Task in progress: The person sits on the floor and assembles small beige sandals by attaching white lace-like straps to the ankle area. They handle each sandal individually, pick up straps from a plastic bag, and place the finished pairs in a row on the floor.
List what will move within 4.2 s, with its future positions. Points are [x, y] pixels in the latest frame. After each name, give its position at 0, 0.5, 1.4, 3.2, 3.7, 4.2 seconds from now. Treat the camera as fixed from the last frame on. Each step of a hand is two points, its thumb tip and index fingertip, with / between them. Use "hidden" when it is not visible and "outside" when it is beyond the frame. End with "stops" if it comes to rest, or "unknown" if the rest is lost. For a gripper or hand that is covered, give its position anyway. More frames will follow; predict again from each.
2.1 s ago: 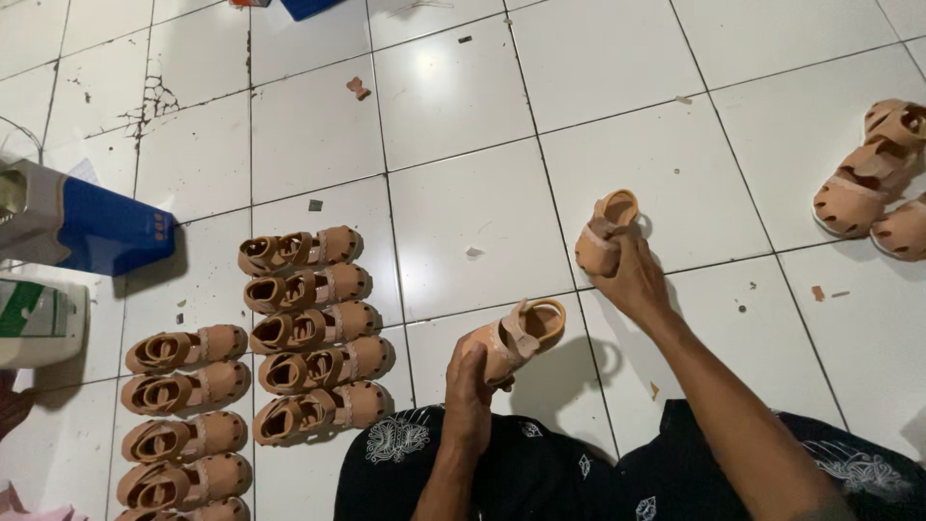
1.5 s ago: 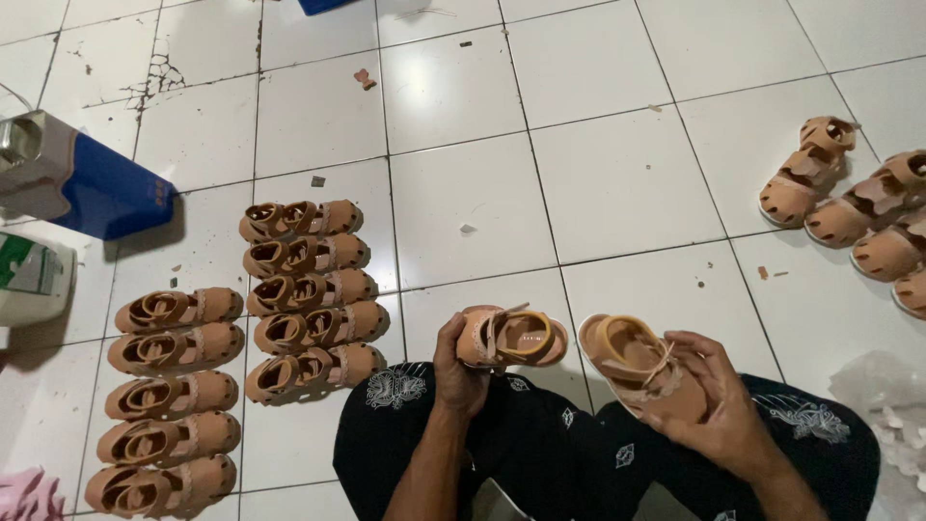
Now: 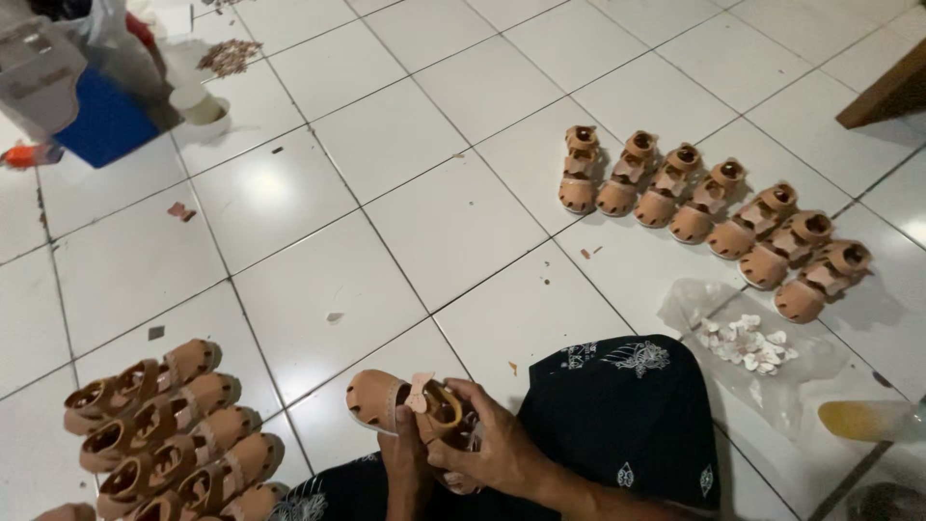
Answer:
small beige sandal: [394, 404] [422, 395] [536, 162] hidden hidden hidden
small beige sandal: [454, 452] [470, 453] [543, 193] hidden hidden hidden
left hand: [393, 406]/[411, 390] [400, 399]/[432, 394] [450, 410]/[419, 351] outside outside outside
right hand: [438, 453]/[451, 386] [462, 462]/[469, 427] [534, 186]/[550, 165] unknown

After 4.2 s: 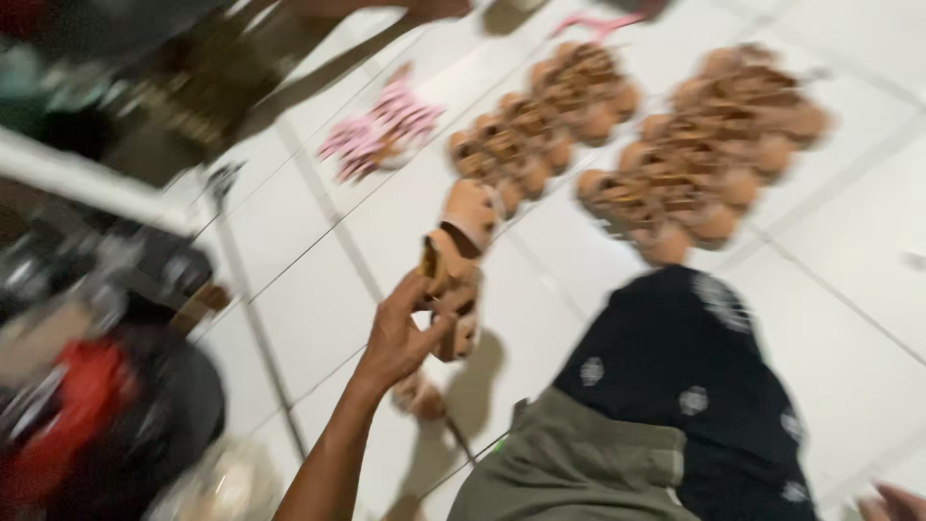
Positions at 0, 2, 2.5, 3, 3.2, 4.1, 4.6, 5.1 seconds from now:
small beige sandal: [466, 229] [919, 484] [919, 484] [919, 484] [919, 484] outside outside outside
small beige sandal: [454, 316] [851, 381] [843, 378] [835, 375] [840, 373] [851, 365] [808, 340] [808, 336]
left hand: [448, 314]/[445, 277] [805, 398]/[805, 355] [800, 396]/[792, 353] [794, 395]/[792, 353] [799, 391]/[795, 351] [796, 391]/[809, 342] [772, 382]/[782, 312] [766, 368]/[806, 293]

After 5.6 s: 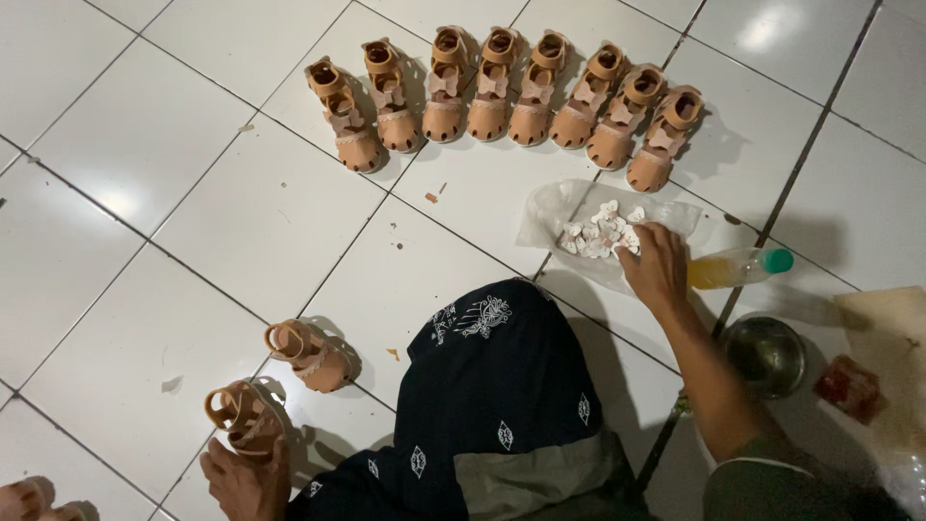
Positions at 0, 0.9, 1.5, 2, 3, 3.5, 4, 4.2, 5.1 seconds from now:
small beige bow strap: hidden hidden [612, 236] [386, 276] [357, 336] [330, 364] [323, 364] stops
left hand: [287, 439]/[209, 439] [285, 441]/[222, 435] [287, 438]/[224, 433] [269, 418]/[227, 407] [322, 392]/[282, 378] [322, 378]/[323, 377] [312, 376]/[306, 379] stops
right hand: [619, 247]/[631, 223] [608, 239]/[611, 226] [602, 242]/[606, 234] [408, 279]/[403, 247] [362, 332]/[364, 325] [337, 362]/[337, 356] [333, 354]/[339, 345] stops

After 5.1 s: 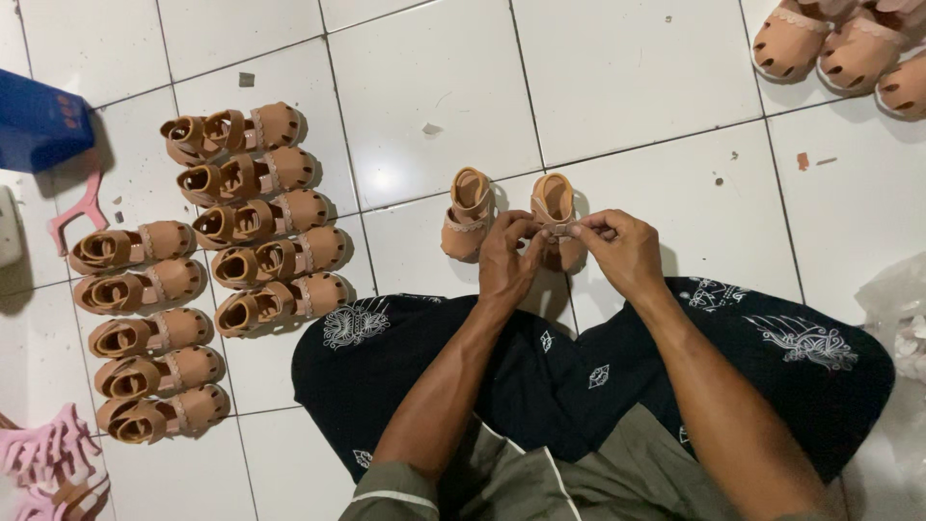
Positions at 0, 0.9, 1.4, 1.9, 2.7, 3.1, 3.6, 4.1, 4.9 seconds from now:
small beige sandal: [557, 221] [558, 221] [558, 226] [541, 296] [558, 348] [559, 346] [562, 334] [558, 315] [564, 318]
small beige bow strap: [558, 229] [559, 227] [559, 233] [543, 281] [560, 337] [565, 335] [562, 323] [561, 306] [568, 308]
left hand: [546, 232]/[540, 229] [547, 230]/[542, 227] [527, 227]/[528, 229] [495, 267]/[558, 267] [523, 295]/[577, 301] [526, 295]/[581, 306] [523, 291]/[567, 293] [516, 300]/[541, 271] [526, 280]/[573, 286]
right hand: [575, 230]/[581, 225] [575, 226]/[582, 222] [564, 250]/[583, 242] [565, 330]/[571, 297] [554, 366]/[560, 349] [583, 363]/[577, 345] [577, 346]/[573, 322] [568, 336]/[617, 276] [599, 349]/[600, 303]

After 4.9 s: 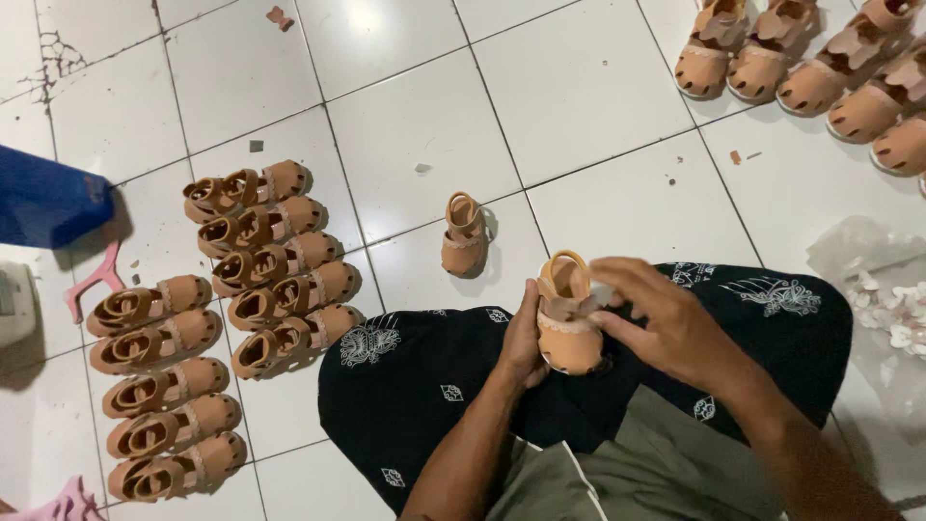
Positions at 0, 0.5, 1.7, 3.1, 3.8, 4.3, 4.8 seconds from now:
small beige sandal: [567, 316] [561, 299] [574, 134] stops
small beige sandal: [463, 236] [463, 236] [470, 230] [521, 234] [533, 229] stops
small beige bow strap: [569, 307] [558, 286] [571, 119] stops
small beige bow strap: hidden hidden hidden outside [594, 246] [547, 241] [551, 237]
left hand: [528, 285]/[570, 288] [515, 278]/[557, 273] [493, 267]/[472, 241] [537, 274]/[517, 237] [524, 255]/[517, 238] [517, 231]/[508, 227] [523, 221]/[498, 210]
right hand: [602, 323]/[596, 282] [599, 324]/[589, 299] [740, 272]/[755, 251] outside [605, 244]/[603, 238] [555, 240]/[555, 238] [557, 240]/[553, 233]

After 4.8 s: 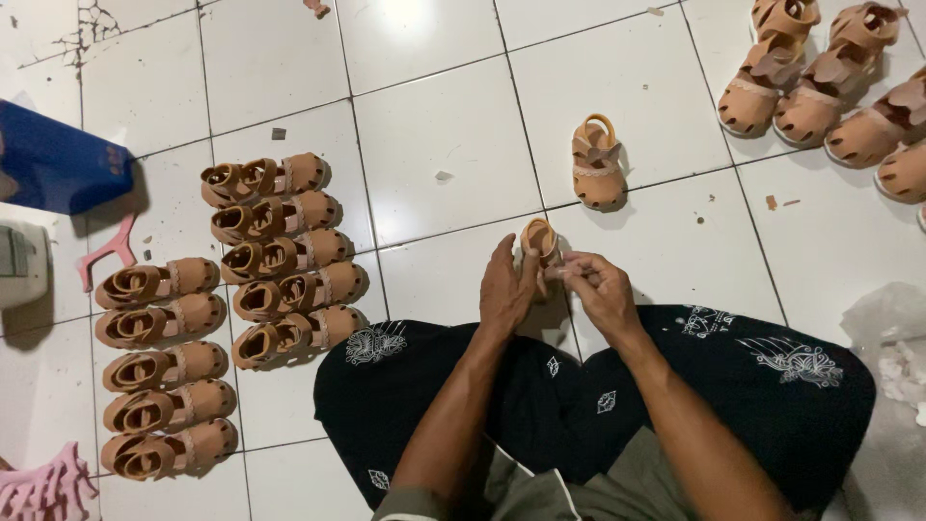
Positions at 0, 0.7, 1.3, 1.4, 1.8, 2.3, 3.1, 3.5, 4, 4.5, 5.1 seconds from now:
small beige bow strap: [560, 271] [547, 279] [548, 282] [548, 282] [544, 277] [549, 271] [540, 270] [546, 278] [545, 277] [544, 272] [544, 269]
left hand: [534, 252]/[510, 235] [529, 291]/[510, 262] [540, 282]/[537, 280] [539, 282]/[533, 281] [535, 277]/[527, 279] [534, 275]/[527, 269] [524, 271]/[520, 265] [534, 279]/[526, 273] stops
right hand: [566, 274]/[563, 266] [574, 279]/[575, 276] [558, 284]/[555, 282] [558, 282]/[557, 281] [556, 276]/[562, 274] [583, 266]/[570, 261] [829, 225]/[844, 205] [622, 270]/[624, 254] [556, 277]/[559, 275] [558, 271]/[566, 270] [559, 269]/[566, 269]

